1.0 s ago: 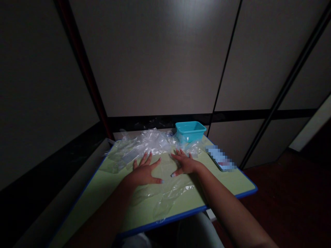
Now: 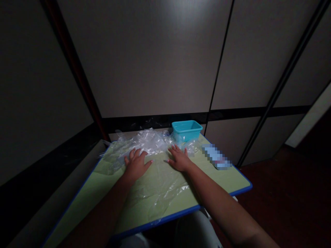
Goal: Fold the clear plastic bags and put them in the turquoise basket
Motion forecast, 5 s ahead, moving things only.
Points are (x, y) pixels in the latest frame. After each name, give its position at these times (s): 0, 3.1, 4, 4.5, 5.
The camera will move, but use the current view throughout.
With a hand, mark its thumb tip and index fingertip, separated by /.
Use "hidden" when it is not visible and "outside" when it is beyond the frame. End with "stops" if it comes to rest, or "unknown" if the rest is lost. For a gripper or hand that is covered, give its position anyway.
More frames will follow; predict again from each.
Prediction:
left hand: (151, 161)/(148, 154) (198, 165)/(198, 155) (233, 206)/(239, 185) (200, 161)/(202, 155) (184, 146)/(185, 143)

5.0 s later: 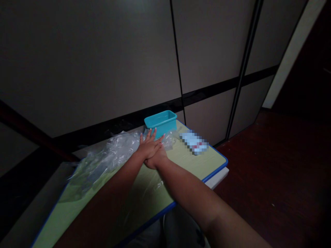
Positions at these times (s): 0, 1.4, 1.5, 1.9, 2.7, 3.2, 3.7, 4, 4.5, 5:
clear plastic bag: (142, 185) (142, 185) (142, 185) (141, 195) stops
left hand: (160, 143)/(161, 138) (111, 169)/(113, 170) (110, 169)/(112, 170) (113, 172)/(113, 169) (119, 184)/(111, 182) (110, 177)/(109, 178) (114, 182)/(112, 185) (117, 187)/(116, 189) (120, 187)/(120, 189) (121, 185)/(122, 181)

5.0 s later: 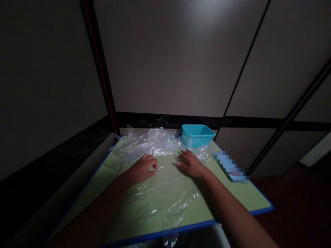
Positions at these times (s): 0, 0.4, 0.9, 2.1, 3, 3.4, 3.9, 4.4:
left hand: (155, 173)/(157, 170) (154, 173)/(158, 169) (151, 167)/(154, 164) (154, 168)/(160, 168) (154, 170)/(163, 168) (159, 172)/(163, 164) (165, 179)/(165, 161) (164, 177)/(164, 161)
right hand: (178, 165)/(178, 158) (178, 165)/(178, 158) (179, 165)/(178, 158) (179, 164)/(178, 158) (179, 165)/(178, 158) (178, 164)/(178, 158) (179, 163)/(178, 158) (176, 173)/(175, 157)

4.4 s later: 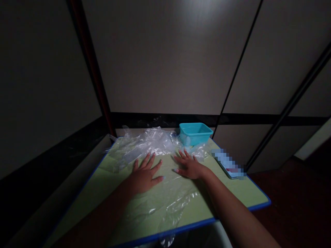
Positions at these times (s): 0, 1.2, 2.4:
clear plastic bag: (162, 190) (158, 184) (160, 185)
left hand: (162, 177)/(162, 161) (155, 162)/(158, 149) (157, 165)/(160, 155)
right hand: (175, 173)/(174, 156) (176, 196)/(169, 176) (174, 227)/(165, 207)

